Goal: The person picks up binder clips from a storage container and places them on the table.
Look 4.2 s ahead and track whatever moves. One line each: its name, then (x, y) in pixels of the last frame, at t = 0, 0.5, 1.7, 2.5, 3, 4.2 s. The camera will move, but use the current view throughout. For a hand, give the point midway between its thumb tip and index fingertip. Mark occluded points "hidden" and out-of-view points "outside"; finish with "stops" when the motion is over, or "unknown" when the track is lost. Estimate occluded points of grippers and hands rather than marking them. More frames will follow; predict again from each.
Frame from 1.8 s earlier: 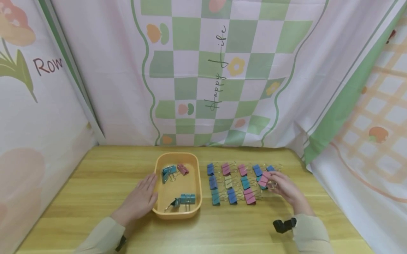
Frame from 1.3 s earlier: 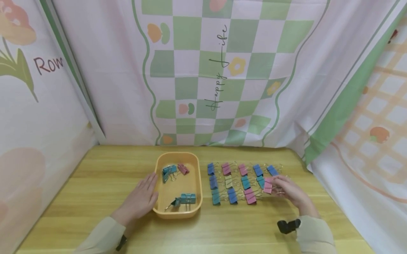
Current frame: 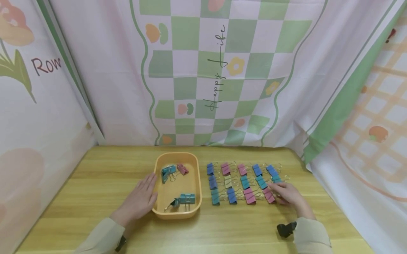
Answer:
right hand: (278, 187) (281, 184) (261, 158) (222, 165) (204, 174) (181, 199)

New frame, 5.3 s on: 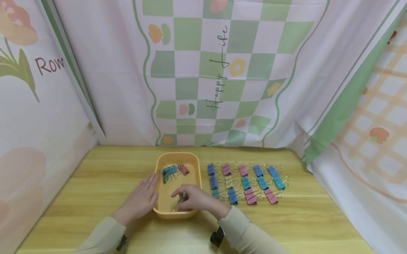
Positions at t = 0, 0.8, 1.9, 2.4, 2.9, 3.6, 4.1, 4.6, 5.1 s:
teal binder clip: (181, 198) (184, 185) (206, 169) (219, 165) (232, 165) (253, 167) (271, 169) (284, 179) (286, 195)
right hand: (183, 203) (192, 180) (217, 163) (229, 161) (242, 158) (264, 160) (284, 164) (298, 175) (299, 190)

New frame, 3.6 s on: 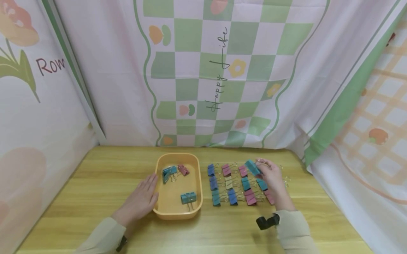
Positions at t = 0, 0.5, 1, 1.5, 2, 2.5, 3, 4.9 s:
teal binder clip: (252, 168) (271, 170) (284, 180) (286, 196) stops
right hand: (264, 161) (284, 165) (298, 176) (299, 191) (303, 192) (311, 184) (298, 164) (208, 184)

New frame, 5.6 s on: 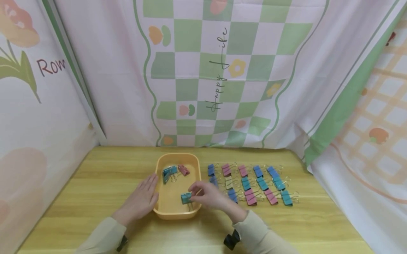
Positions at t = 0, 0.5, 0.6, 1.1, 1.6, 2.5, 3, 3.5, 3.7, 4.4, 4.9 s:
teal binder clip: (188, 198) (186, 198) (186, 198) (185, 199) (187, 201) (202, 190) (212, 195) (217, 214) stops
right hand: (198, 196) (196, 200) (196, 200) (195, 202) (196, 194) (212, 179) (222, 185) (227, 204) (229, 208) (232, 206) (230, 191)

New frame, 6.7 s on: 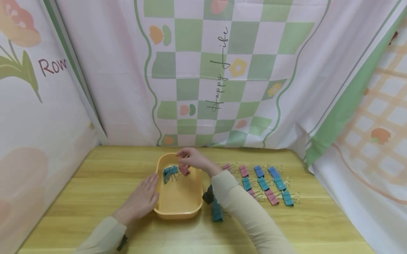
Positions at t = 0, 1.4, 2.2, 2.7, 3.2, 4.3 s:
pink binder clip: (184, 170) (184, 171) (182, 170) (185, 165) (189, 162) (211, 171)
right hand: (186, 159) (186, 168) (190, 162) (194, 157) (201, 154) (227, 165)

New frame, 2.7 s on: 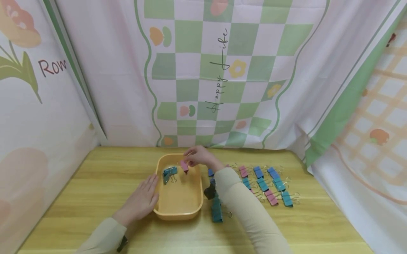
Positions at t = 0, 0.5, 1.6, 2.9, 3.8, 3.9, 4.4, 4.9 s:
pink binder clip: (184, 166) (189, 163) (211, 172) (236, 202) (239, 213) stops
right hand: (193, 158) (201, 155) (226, 166) (252, 192) (254, 205) (254, 206) (255, 206) (256, 191)

